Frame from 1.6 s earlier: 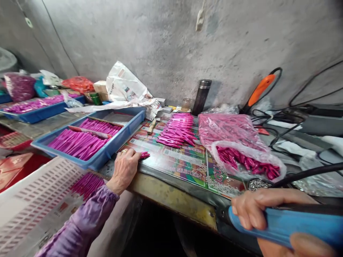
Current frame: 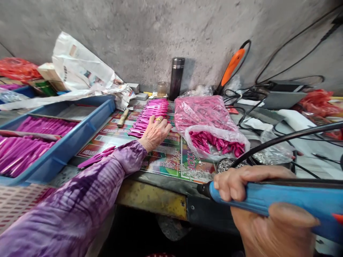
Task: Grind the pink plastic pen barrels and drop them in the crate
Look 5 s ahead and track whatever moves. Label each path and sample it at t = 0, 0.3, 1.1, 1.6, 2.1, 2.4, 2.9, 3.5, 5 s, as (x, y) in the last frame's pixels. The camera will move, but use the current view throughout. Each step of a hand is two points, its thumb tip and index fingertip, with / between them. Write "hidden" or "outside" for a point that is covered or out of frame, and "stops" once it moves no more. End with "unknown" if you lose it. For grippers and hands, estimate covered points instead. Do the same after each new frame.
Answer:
blue electric rotary tool: (281, 200) (282, 199) (277, 191) (272, 183) (273, 178) (283, 179) (286, 180) (287, 186) (285, 188)
pink plastic pen barrel: hidden hidden (161, 162) (171, 180) stops
left hand: (167, 128)/(168, 129) (165, 126)/(170, 125) (170, 164)/(172, 162) (180, 180)/(177, 184) (179, 177)/(176, 185) (181, 178)/(179, 183) stops
right hand: (308, 211)/(251, 183) (279, 199)/(244, 177) (281, 189)/(243, 170) (289, 171)/(244, 162) (322, 172)/(246, 160) (331, 177)/(251, 161) (323, 176)/(251, 161) outside/(256, 166) (315, 181)/(253, 168)

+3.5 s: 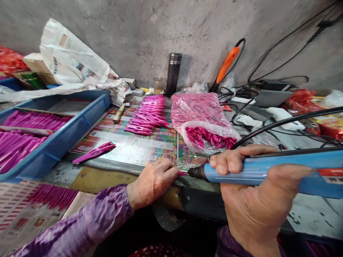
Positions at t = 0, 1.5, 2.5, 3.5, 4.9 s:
blue electric rotary tool: (272, 171) (271, 173) (272, 177) (297, 200) hidden
pink plastic pen barrel: (170, 173) (170, 172) (170, 173) (166, 173) (154, 227)
left hand: (178, 172)/(175, 176) (177, 173)/(176, 175) (175, 173)/(176, 176) (174, 172)/(175, 174) (168, 210)/(161, 215)
right hand: (318, 166)/(246, 156) (295, 164)/(244, 158) (293, 170)/(244, 160) (326, 197)/(257, 174) unknown

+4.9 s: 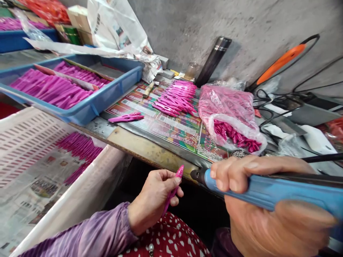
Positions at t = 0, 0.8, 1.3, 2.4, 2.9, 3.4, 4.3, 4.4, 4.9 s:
blue electric rotary tool: (276, 191) (255, 187) hidden hidden (240, 180) (267, 174) (302, 165) (300, 165) (290, 162)
pink plastic pen barrel: (173, 188) (174, 186) (176, 183) (176, 182) (176, 182) (140, 135) (129, 120) hidden hidden
left hand: (189, 179)/(179, 183) (189, 177)/(179, 183) (191, 175)/(180, 183) (185, 177)/(181, 183) (181, 179)/(180, 183) (142, 136)/(143, 137) (141, 124)/(144, 124) (145, 126)/(147, 126) (160, 120)/(161, 122)

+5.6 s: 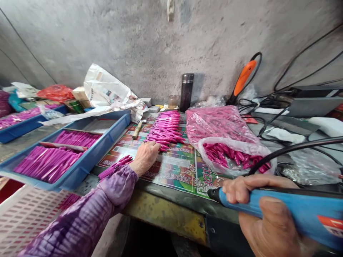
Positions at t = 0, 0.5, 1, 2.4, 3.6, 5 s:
blue electric rotary tool: (284, 208) (285, 211) (306, 213) (274, 225) (288, 231) (272, 223)
pink plastic pen barrel: hidden (155, 152) (160, 166) (175, 212) (171, 213) (167, 211)
left hand: (156, 151)/(158, 151) (157, 152)/(158, 154) (166, 166)/(167, 166) (183, 215)/(184, 222) (182, 219)/(191, 212) (173, 216)/(179, 213)

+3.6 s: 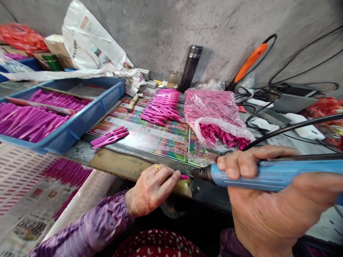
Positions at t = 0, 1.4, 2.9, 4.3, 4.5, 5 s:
blue electric rotary tool: (279, 176) (267, 172) (261, 171) (255, 172) stops
pink plastic pen barrel: (166, 176) (162, 174) (161, 176) stops
left hand: (175, 180)/(183, 175) (167, 178)/(172, 176) (167, 179)/(174, 178) (167, 180)/(172, 179) (168, 180)/(175, 172) (167, 179)/(174, 173)

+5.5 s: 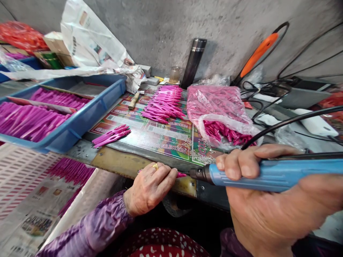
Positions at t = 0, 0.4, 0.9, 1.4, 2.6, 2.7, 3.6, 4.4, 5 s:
blue electric rotary tool: (278, 173) (278, 174) (277, 175) (278, 174) (275, 173) (276, 173) (268, 168) (275, 170) (284, 172)

